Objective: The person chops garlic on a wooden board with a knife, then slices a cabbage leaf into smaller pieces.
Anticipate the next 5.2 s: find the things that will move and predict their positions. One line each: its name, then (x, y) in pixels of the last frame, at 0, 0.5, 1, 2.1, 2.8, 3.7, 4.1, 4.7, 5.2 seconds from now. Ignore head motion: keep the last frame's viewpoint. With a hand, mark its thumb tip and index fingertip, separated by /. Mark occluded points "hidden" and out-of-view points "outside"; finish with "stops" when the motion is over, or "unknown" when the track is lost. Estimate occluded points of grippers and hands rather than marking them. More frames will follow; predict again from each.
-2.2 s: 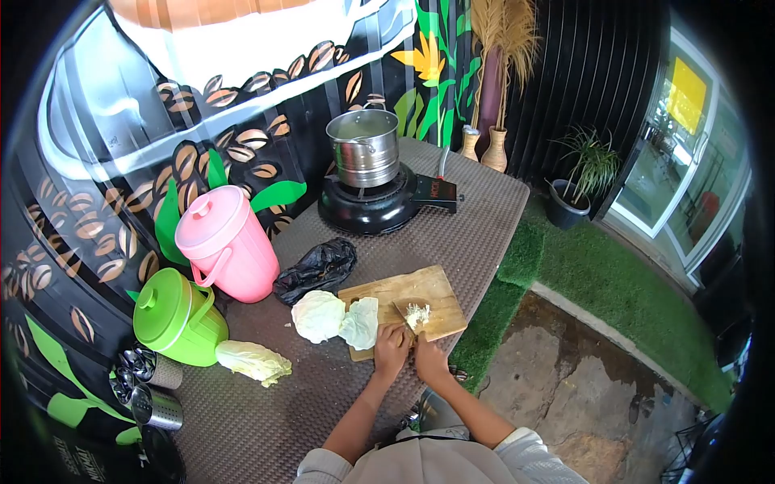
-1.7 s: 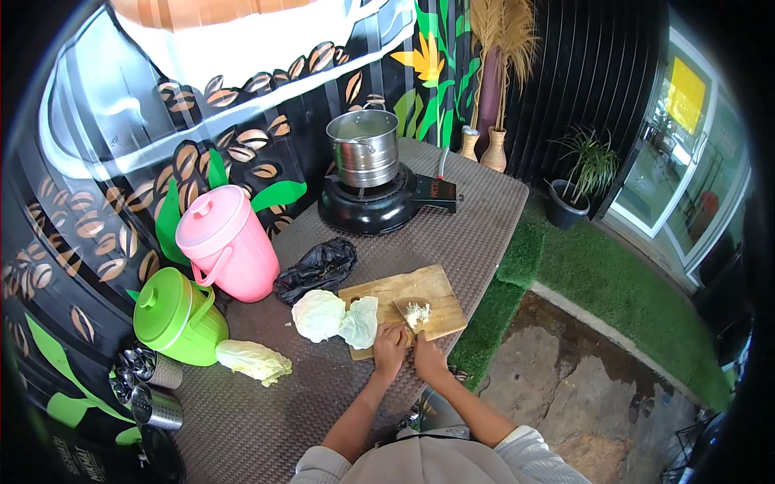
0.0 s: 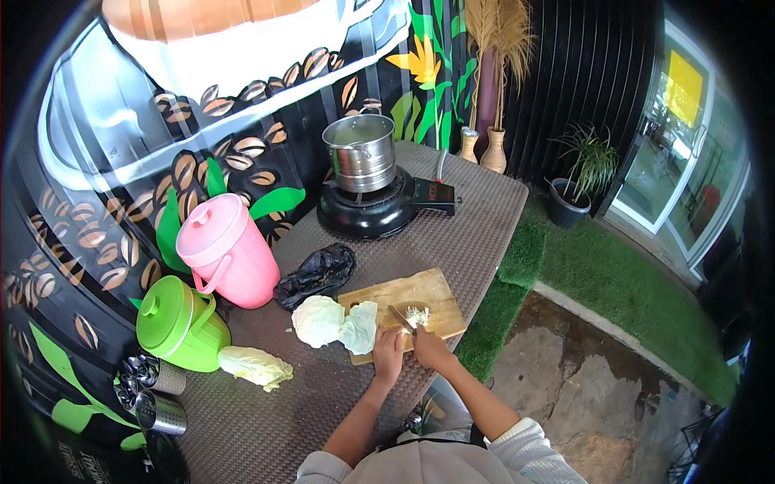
kitchen knife: (404, 323) (403, 323) (402, 326) (400, 327) (400, 327) (400, 329) (397, 328) (402, 324) (425, 312)
left hand: (400, 335)/(402, 332) (400, 336)/(400, 330) (400, 335)/(399, 333) (400, 336)/(399, 333) (398, 335)/(398, 332) (396, 334)/(396, 333) (395, 333)/(395, 331) (397, 334)/(395, 330) (397, 328)/(398, 315)
right hand: (415, 341)/(419, 332) (411, 340)/(418, 335) (410, 343)/(419, 339) (409, 341)/(415, 337) (413, 348)/(417, 340) (408, 347)/(416, 342) (404, 344)/(413, 341) (410, 339)/(416, 334) (437, 328)/(440, 332)

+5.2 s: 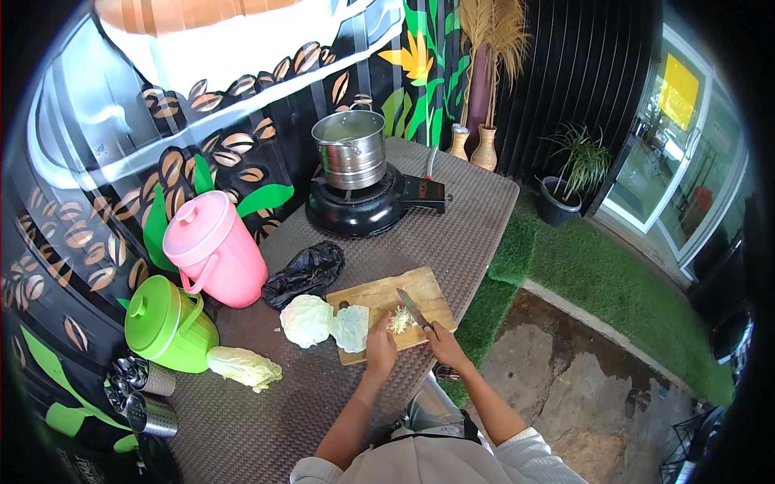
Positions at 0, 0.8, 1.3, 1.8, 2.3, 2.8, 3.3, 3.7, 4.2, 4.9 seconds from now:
kitchen knife: (415, 312) (422, 310) (422, 308) (434, 313) (435, 318) (437, 317) (442, 316) (438, 312) (423, 324) (413, 328)
garlic pieces: (401, 319) (407, 317) (404, 319) (406, 321) (410, 316) (401, 315) (418, 290) (411, 306) (406, 311) (406, 311)
left hand: (387, 328)/(388, 315) (396, 311)/(408, 303) (402, 314)/(406, 305) (407, 323)/(410, 314) (416, 310)/(414, 304) (404, 306)/(404, 300) (423, 284)/(422, 277) (414, 306)/(414, 296) (394, 302)/(397, 297) (388, 307)/(394, 302)
right hand: (427, 328)/(431, 332) (431, 326)/(440, 328) (430, 326)/(436, 324) (442, 332)/(448, 334) (444, 339)/(447, 340) (446, 337)/(448, 334) (450, 335)/(452, 337) (443, 332)/(447, 331) (436, 341)/(442, 339) (423, 343)/(430, 340)

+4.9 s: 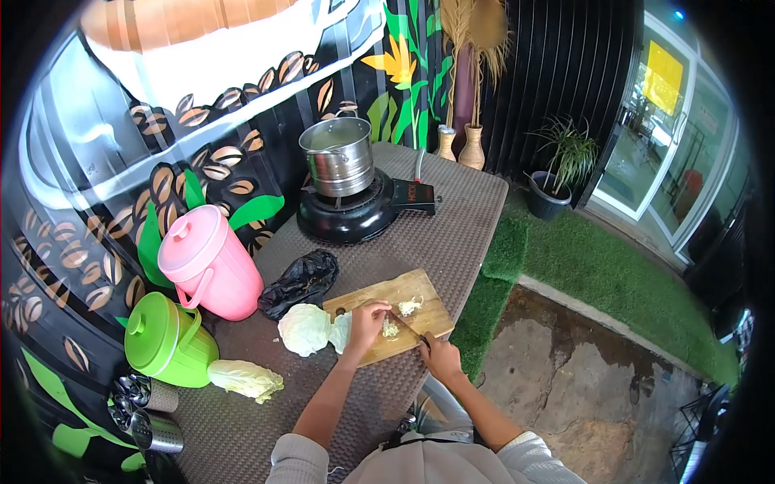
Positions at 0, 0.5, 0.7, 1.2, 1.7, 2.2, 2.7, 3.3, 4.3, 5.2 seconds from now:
kitchen knife: (411, 330) (413, 324) (409, 331) (435, 309) (428, 311) (421, 310) (418, 310) stops
left hand: (384, 311)/(389, 306) (384, 309)/(387, 304) (380, 303)/(384, 297) (405, 316)/(407, 295) (409, 316)/(408, 303) (408, 313)/(408, 311) stops
right hand: (421, 345)/(428, 341) (423, 341)/(429, 337) (420, 345)/(426, 341) (445, 326)/(450, 328) (437, 328)/(443, 329) (428, 331)/(433, 327) (427, 338)/(431, 325) (418, 333)/(425, 324) (426, 334)/(431, 327) (419, 336)/(427, 330)

